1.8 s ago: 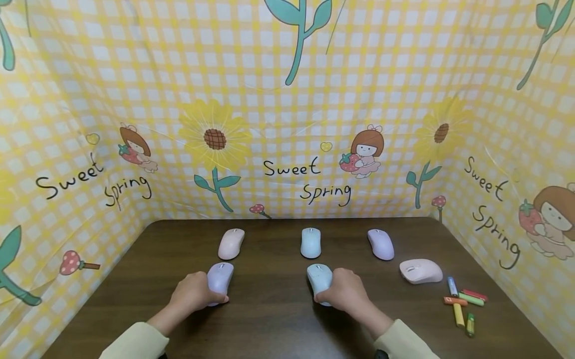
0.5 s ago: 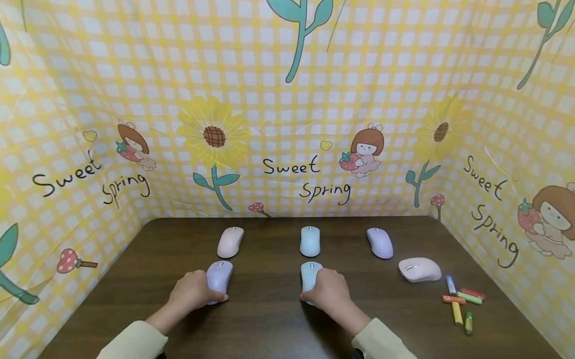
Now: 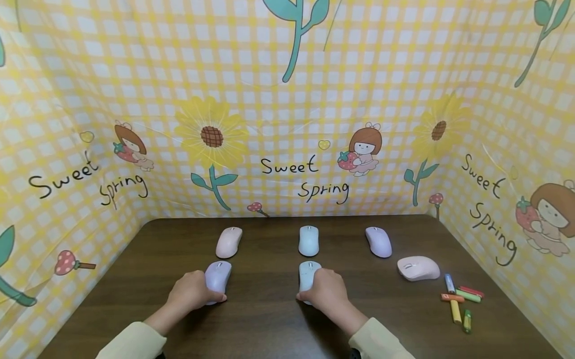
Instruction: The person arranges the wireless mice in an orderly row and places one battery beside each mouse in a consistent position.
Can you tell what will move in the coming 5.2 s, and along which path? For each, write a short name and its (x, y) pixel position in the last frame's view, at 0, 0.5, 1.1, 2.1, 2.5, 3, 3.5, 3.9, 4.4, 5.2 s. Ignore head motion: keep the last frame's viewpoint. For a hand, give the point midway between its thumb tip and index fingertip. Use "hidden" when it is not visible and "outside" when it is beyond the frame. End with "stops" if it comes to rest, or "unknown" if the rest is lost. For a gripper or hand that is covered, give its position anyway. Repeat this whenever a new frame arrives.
right hand: (296, 290) (297, 290) (298, 289) (305, 281) (319, 268) (340, 257) (360, 253) (381, 250) (392, 251) (406, 259)

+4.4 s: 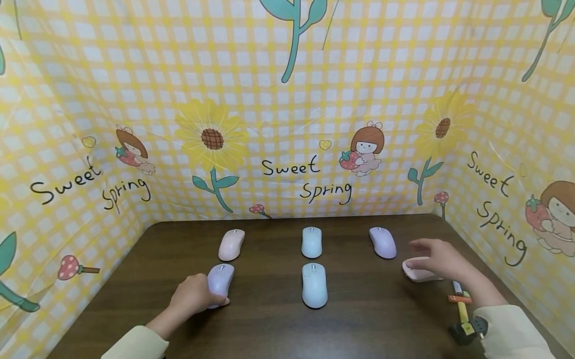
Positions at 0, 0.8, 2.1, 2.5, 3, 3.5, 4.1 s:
pink wireless mouse: (421, 270) (421, 270) (423, 269) (423, 269) (424, 268) (421, 264) (413, 261)
right hand: (396, 252) (411, 260) (419, 267) (419, 267) (420, 267) (417, 265) (410, 267)

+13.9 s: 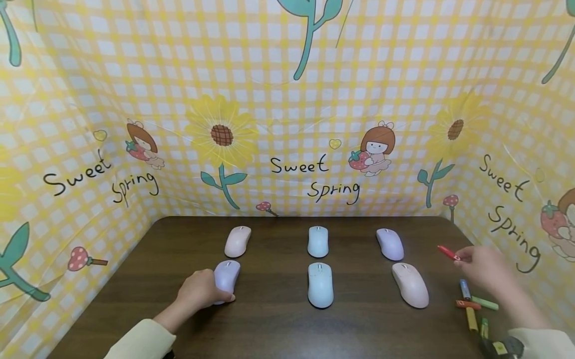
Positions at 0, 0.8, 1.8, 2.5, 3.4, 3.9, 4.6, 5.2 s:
red battery: (450, 253) (384, 240) (315, 241) (276, 243) (252, 253) (243, 256) stops
right hand: (443, 260) (378, 246) (311, 244) (274, 245) (253, 254) (245, 256) (243, 257) (241, 260)

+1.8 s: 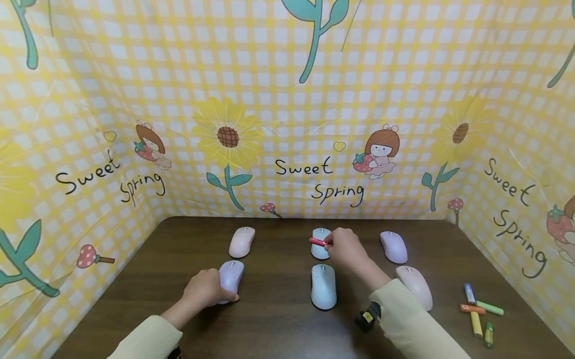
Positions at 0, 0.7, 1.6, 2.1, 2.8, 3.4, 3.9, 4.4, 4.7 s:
red battery: (319, 242) (281, 243) (256, 253) (248, 256) stops
right hand: (315, 245) (278, 246) (257, 255) (249, 257) (248, 258) (245, 260) stops

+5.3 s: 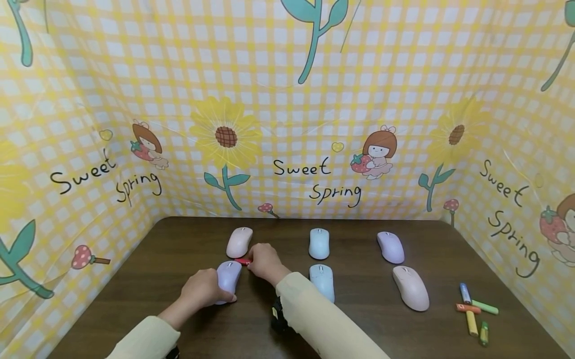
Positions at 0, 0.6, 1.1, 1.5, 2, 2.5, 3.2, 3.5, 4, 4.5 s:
right hand: (240, 263) (246, 248) (259, 235) (282, 228) (314, 232) (339, 233) (372, 239) (387, 241) (414, 245) (439, 252)

